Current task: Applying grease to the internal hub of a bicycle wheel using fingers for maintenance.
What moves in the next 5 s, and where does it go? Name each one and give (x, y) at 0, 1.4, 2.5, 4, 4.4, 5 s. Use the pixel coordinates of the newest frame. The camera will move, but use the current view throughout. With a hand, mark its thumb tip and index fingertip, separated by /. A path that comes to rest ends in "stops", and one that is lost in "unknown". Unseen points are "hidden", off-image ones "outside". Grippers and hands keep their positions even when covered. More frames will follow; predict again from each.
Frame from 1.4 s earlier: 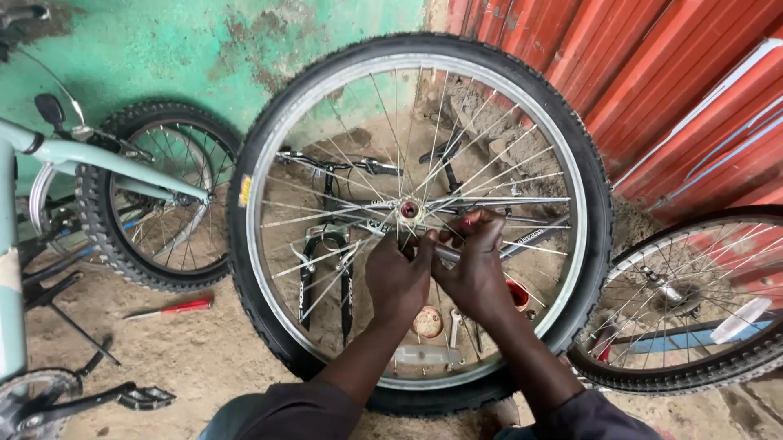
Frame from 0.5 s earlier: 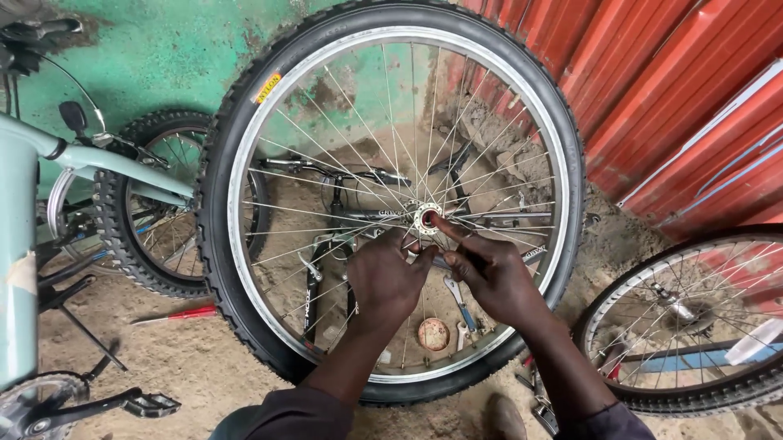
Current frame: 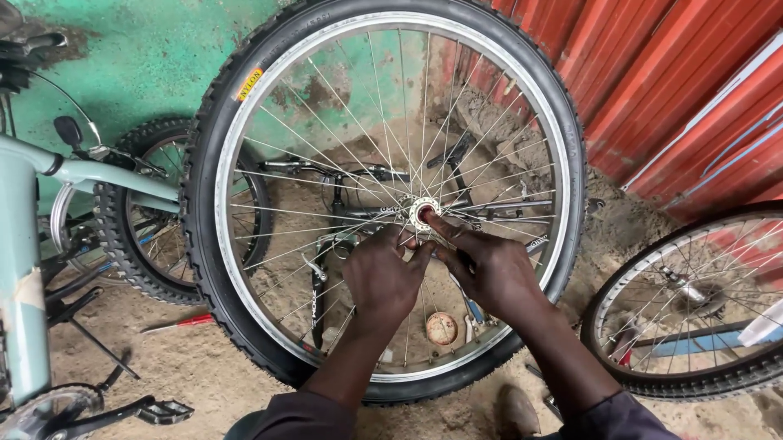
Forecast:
bicycle wheel with silver rim and yellow-labelled black tyre: (410, 208) (414, 214) (424, 225) (410, 214) (411, 215) (417, 222)
left hand: (430, 246)/(407, 252) (431, 252)/(411, 256) (421, 268)/(401, 261) (418, 253)/(396, 256) stops
right hand: (444, 253)/(436, 223) (445, 248)/(432, 222) (474, 243)/(493, 220) (420, 256)/(424, 220) (415, 262)/(425, 229) (421, 262)/(430, 233)

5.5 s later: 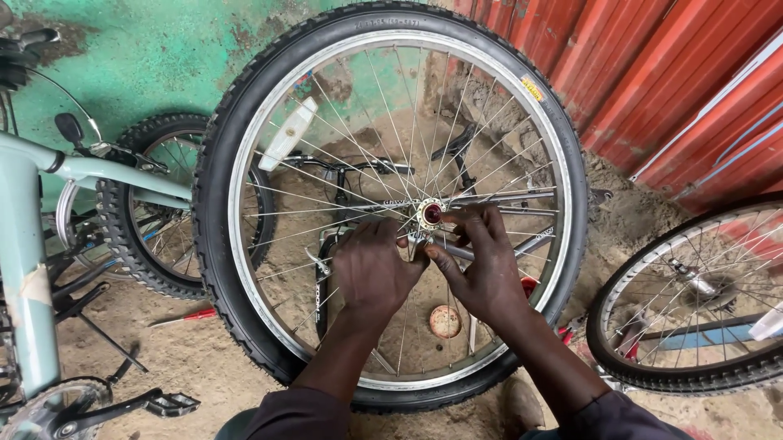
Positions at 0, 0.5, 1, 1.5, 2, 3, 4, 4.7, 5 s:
bicycle wheel with silver rim and yellow-labelled black tyre: (415, 210) (416, 212) (411, 213) (444, 224) (399, 200) (477, 202) (428, 219) (428, 216) (391, 204)
left hand: (419, 240)/(399, 247) (413, 243)/(397, 245) (419, 239)/(392, 248) (419, 218)/(400, 239) (361, 205)/(364, 225) (444, 245)/(409, 190) (427, 276)/(387, 269) (446, 265)/(406, 266) (434, 257)/(413, 260)
right hand: (426, 247)/(441, 216) (417, 257)/(430, 221) (442, 238)/(460, 207) (621, 203)/(608, 202) (420, 234)/(441, 215) (484, 230)/(511, 206) (448, 243)/(468, 217) (453, 240)/(473, 199) (551, 191)/(580, 176)

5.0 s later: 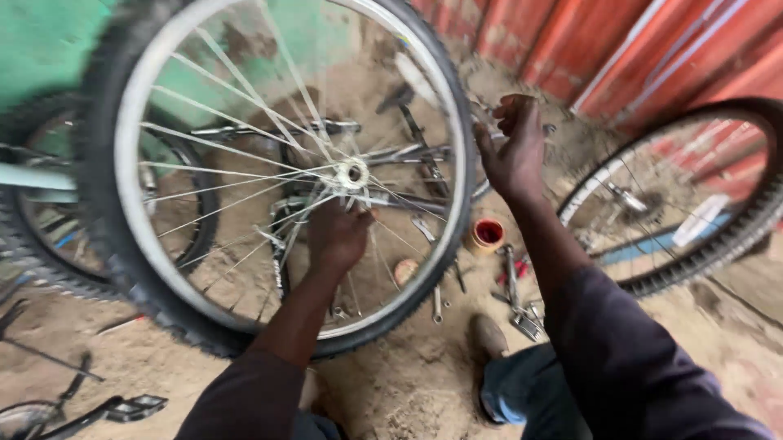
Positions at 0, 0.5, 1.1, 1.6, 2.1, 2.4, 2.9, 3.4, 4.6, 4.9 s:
bicycle wheel with silver rim and yellow-labelled black tyre: (318, 169) (334, 182) (340, 193) (346, 198) (339, 197) (334, 199) (343, 172) (298, 144) (302, 150) (305, 148)
left hand: (373, 216)/(354, 224) (377, 212)/(361, 241) (375, 231)/(357, 255) (383, 238)/(364, 261) (378, 235)/(362, 259) (374, 234)/(358, 261) (383, 201)/(368, 230) (359, 177)/(336, 217) (361, 200)/(349, 227) (357, 202)/(351, 226)
right hand: (478, 127)/(504, 107) (503, 254)/(491, 234) (489, 260)/(476, 237) (488, 259)/(476, 237) (481, 262)/(481, 237) (481, 257)/(486, 232) (513, 103)/(540, 86) (360, 160)/(360, 123) (345, 181)/(325, 167) (349, 183)/(330, 170)

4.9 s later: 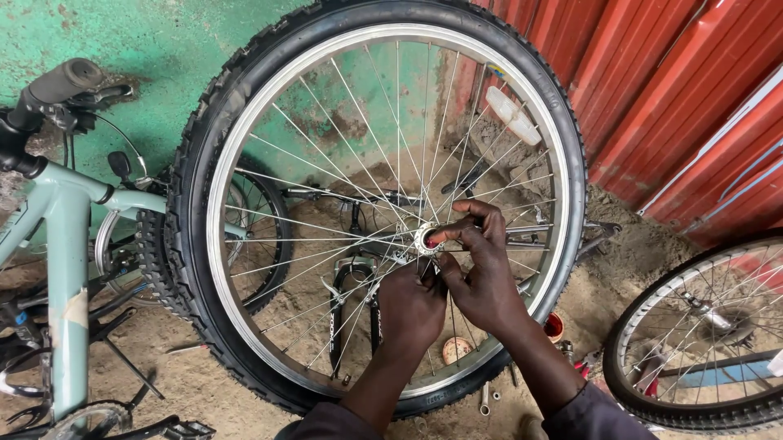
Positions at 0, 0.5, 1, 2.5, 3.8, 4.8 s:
bicycle wheel with silver rim and yellow-labelled black tyre: (406, 220) (407, 224) (403, 210) (416, 221) (436, 246) (407, 215)
left hand: (442, 274)/(433, 295) (444, 275)/(434, 292) (453, 255)/(426, 282) (444, 268)/(411, 293) (445, 244)/(433, 274) (438, 258)/(418, 280)
right hand: (444, 257)/(431, 244) (457, 262)/(437, 254) (457, 248)/(443, 229) (480, 245)/(491, 179) (455, 264)/(481, 224) (437, 265)/(426, 229)

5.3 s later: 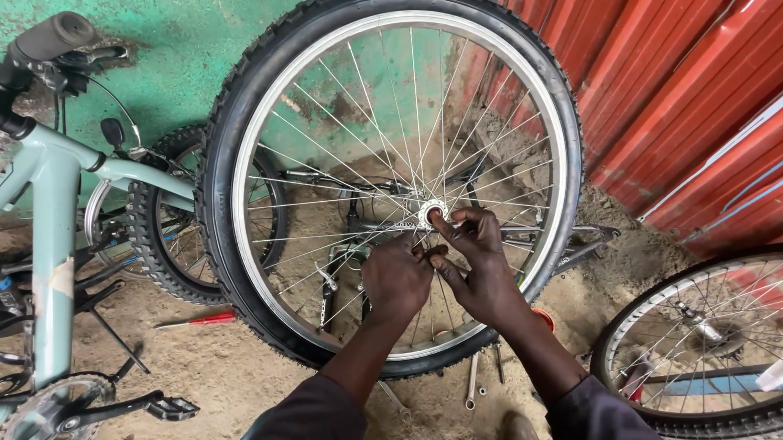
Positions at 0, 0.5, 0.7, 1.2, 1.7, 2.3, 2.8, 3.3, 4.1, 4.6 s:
bicycle wheel with silver rim and yellow-labelled black tyre: (415, 203) (415, 203) (416, 205) (420, 205) (405, 238) (405, 303) (409, 298) (410, 302) (437, 261) (431, 245)
left hand: (432, 259)/(419, 269) (433, 257)/(418, 268) (432, 259)/(418, 269) (435, 257)/(420, 269) (425, 272)/(405, 276) (428, 306)/(412, 312) (428, 319)/(407, 321) (429, 320)/(407, 324) (457, 287)/(426, 284) (436, 261)/(418, 257)
right hand: (431, 260)/(433, 215) (431, 256)/(433, 225) (439, 253)/(442, 233) (435, 258)/(438, 228) (512, 242)/(524, 223) (560, 328)/(560, 316) (551, 364)/(540, 327) (544, 359)/(536, 329) (574, 250)/(583, 225) (496, 253)/(471, 244)

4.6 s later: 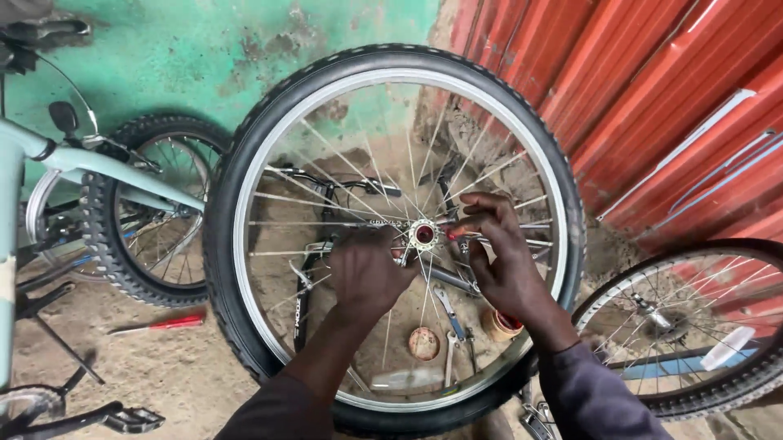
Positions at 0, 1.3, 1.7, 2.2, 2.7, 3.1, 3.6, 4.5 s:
bicycle wheel with silver rim and yellow-labelled black tyre: (410, 237) (416, 241) (412, 243) (413, 244) (410, 248) (397, 266) (428, 284) (409, 292)
left hand: (415, 253)/(397, 249) (418, 258)/(404, 255) (415, 258)/(403, 256) (414, 261)/(400, 257) (412, 263)/(400, 260) (396, 268)/(375, 276) (398, 276)/(379, 286) (375, 294)/(373, 299)
right hand: (475, 243)/(452, 233) (473, 260)/(448, 257) (464, 260)/(437, 254) (469, 259)/(443, 251) (471, 259)/(455, 253) (601, 199)/(622, 187) (600, 201)/(551, 198) (437, 200)/(491, 196)

